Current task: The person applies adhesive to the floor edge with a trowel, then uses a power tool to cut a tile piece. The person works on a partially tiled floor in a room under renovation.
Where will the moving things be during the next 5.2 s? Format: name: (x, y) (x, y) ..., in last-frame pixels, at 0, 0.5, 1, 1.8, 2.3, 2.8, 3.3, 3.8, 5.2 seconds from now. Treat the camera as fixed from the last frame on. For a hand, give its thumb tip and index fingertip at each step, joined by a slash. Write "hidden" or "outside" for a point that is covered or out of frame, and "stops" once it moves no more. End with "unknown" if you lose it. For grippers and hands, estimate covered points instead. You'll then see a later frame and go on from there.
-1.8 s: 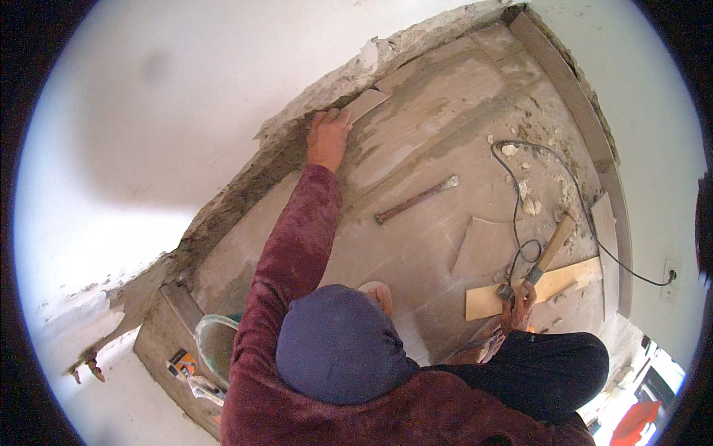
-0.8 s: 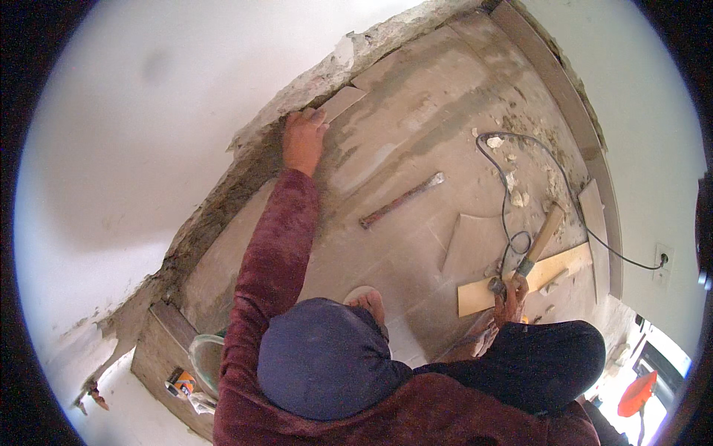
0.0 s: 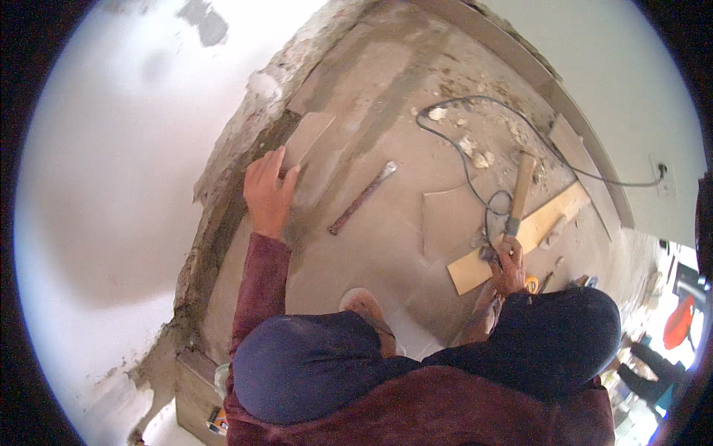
small beige tile piece: (305, 138) (415, 157) (556, 198) (560, 189) (559, 214) stops
teal angle grinder: hidden (567, 287) (567, 287) (567, 287) (562, 291) (562, 296) (579, 259) (563, 196) (570, 204)
wooden-handled hammer: (517, 210) (470, 198) (508, 216) stops
long jagged tile offcut: (554, 231) (554, 231) (554, 231) (574, 224) (566, 229) stops
left hand: (292, 169)/(281, 150) (358, 173)/(376, 131) (527, 188)/(548, 168) (540, 190)/(545, 165) (540, 207)/(557, 193) (546, 225)/(544, 216) (580, 241)/(577, 256) (565, 179)/(559, 182) (575, 179)/(570, 198)
right hand: (494, 267)/(495, 247) (445, 258)/(441, 242) (530, 274)/(537, 267) (559, 237)/(568, 237) (547, 300)/(565, 304) (549, 304)/(558, 304) (569, 287)/(578, 260) (556, 242)/(570, 211) (562, 245)/(572, 220)

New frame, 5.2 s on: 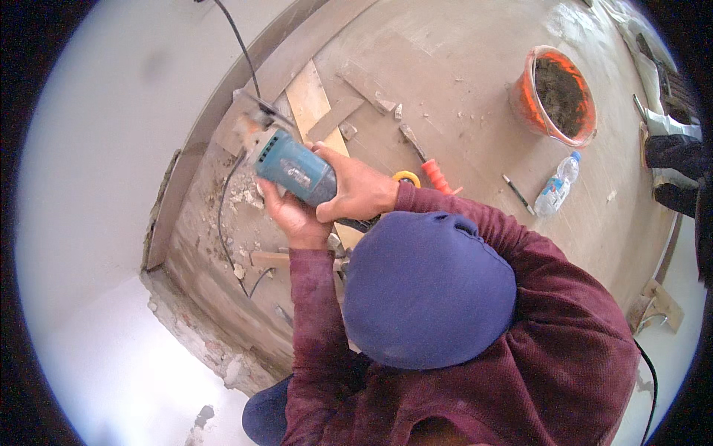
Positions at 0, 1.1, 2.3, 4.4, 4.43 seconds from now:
small beige tile piece: (335, 117) (347, 125) (319, 150) stops
teal angle grinder: (292, 165) (338, 150) (349, 145) stops
left hand: (254, 180)/(292, 150) (324, 156)/(314, 142) (327, 160)/(318, 147) stops
right hand: (326, 210)/(314, 156) (357, 186)/(358, 152) (366, 181)/(367, 150) stops

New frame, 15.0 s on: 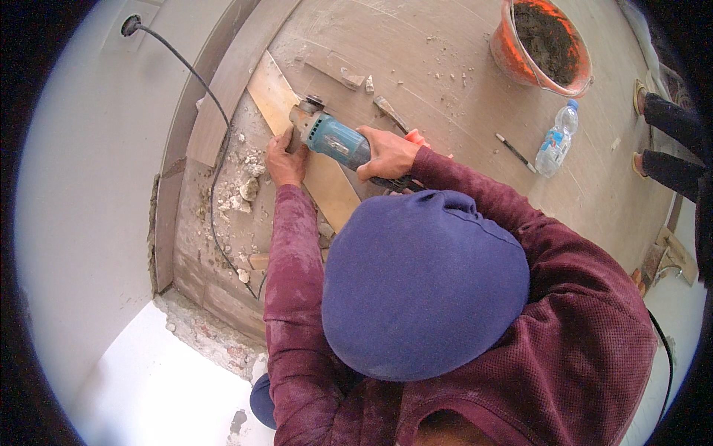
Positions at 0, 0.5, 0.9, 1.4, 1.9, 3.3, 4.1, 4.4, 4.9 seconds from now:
small beige tile piece: (293, 139) (292, 140) (293, 140) (293, 140) (292, 141) (305, 121) (275, 152) stops
teal angle grinder: (335, 138) (335, 138) (336, 138) (335, 138) (334, 138) (356, 102) (311, 144) stops
left hand: (303, 146)/(291, 128) (303, 145)/(291, 129) (303, 146)/(290, 128) (303, 146)/(290, 128) (302, 146)/(290, 129) (308, 141)/(291, 127) (295, 156)/(288, 143) (294, 154)/(291, 140) (299, 151)/(292, 136)
right hand: (361, 176)/(358, 142) (360, 177)/(359, 145) (362, 176)/(360, 144) (362, 175)/(359, 143) (361, 175)/(358, 144) (378, 149)/(374, 111) (351, 192)/(339, 141) stops

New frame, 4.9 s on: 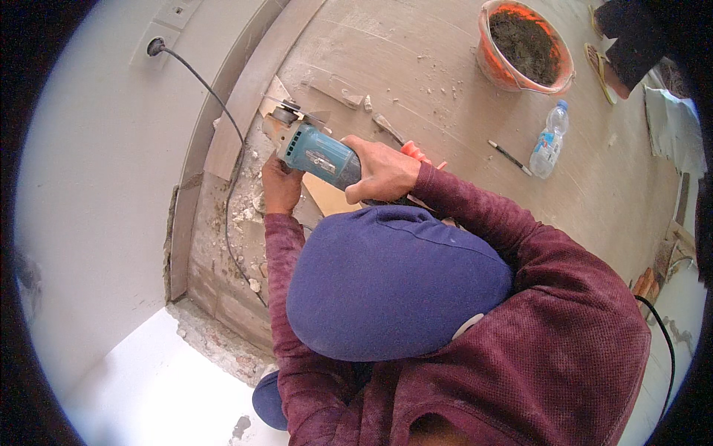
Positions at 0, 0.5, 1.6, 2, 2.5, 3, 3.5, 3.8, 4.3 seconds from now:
small beige tile piece: (284, 166) (286, 168) (284, 167) (283, 166) (284, 167) (283, 166) (284, 168) (281, 151) (268, 153)
teal angle grinder: (319, 154) (321, 156) (322, 160) (322, 158) (322, 157) (323, 160) (325, 162) (342, 136) (363, 112)
left hand: (306, 165)/(300, 151) (303, 167)/(298, 148) (298, 164)/(294, 152) (293, 169)/(294, 154) (297, 170)/(298, 150) (298, 166)/(296, 149) (296, 162)/(295, 152) (275, 161)/(284, 156) (263, 164)/(273, 155)
right hand: (355, 195)/(344, 151) (355, 196)/(345, 152) (357, 196)/(345, 157) (358, 197)/(346, 155) (357, 198)/(347, 155) (359, 199)/(347, 157) (361, 200)/(347, 156) (373, 181)/(359, 142) (393, 150)/(375, 135)

